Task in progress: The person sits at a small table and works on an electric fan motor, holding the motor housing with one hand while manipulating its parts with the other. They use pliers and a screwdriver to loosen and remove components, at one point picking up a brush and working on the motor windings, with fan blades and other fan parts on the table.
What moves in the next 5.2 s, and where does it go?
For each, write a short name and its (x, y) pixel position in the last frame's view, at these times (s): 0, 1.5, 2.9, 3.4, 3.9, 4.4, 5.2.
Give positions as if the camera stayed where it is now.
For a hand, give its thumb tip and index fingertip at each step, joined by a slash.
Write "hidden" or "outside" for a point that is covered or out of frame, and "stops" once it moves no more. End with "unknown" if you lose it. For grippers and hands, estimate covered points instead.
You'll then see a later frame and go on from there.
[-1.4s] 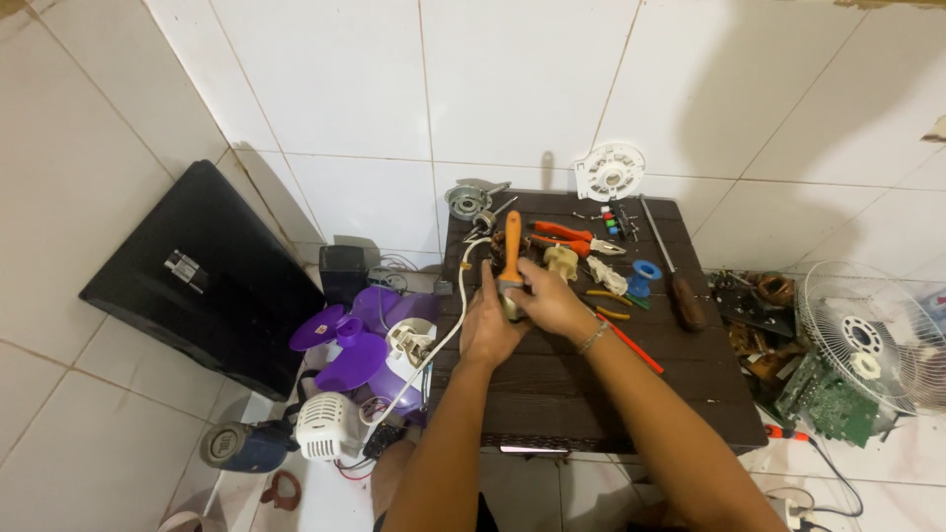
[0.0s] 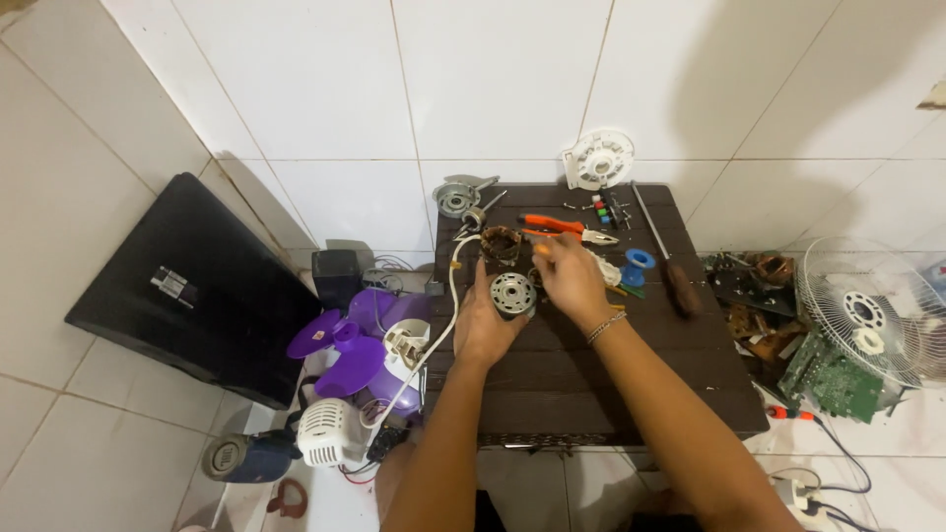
orange-handled paintbrush: (542, 256) (632, 251) stops
red utility knife: hidden (590, 315) (595, 341) (591, 347) (584, 348) stops
left hand: (523, 319)/(479, 263) (534, 310)/(509, 270) (542, 339)/(521, 316) (528, 316)/(492, 271) (528, 316)/(496, 273) (528, 319)/(496, 275) (527, 310)/(497, 275)
right hand: (534, 261)/(537, 248) (583, 326)/(587, 309) (584, 304)/(582, 297) (576, 311)/(575, 293) (565, 317)/(560, 294) (558, 312)/(551, 290) (555, 319)/(545, 296)

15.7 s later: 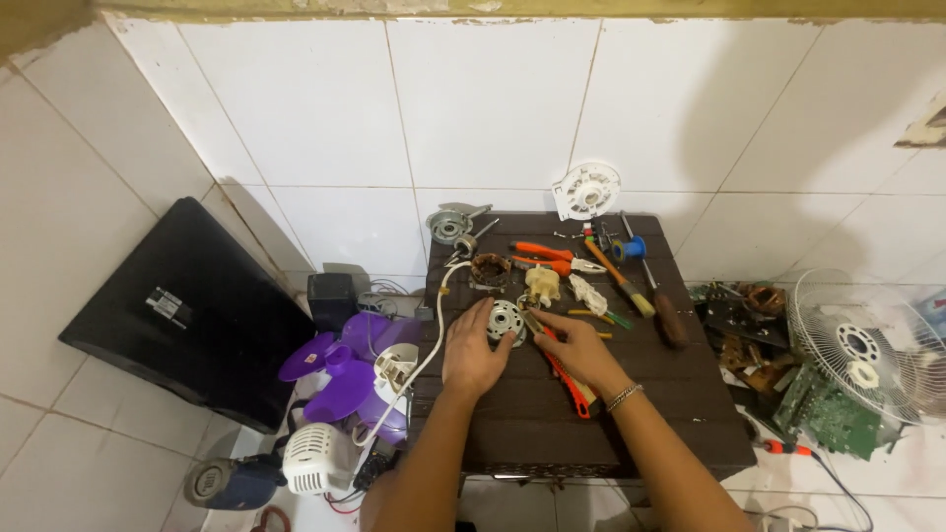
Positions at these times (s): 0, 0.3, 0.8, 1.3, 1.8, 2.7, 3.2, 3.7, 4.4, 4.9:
red utility knife: (559, 369) (558, 369) (559, 369) (560, 370) (567, 364) (614, 343) stops

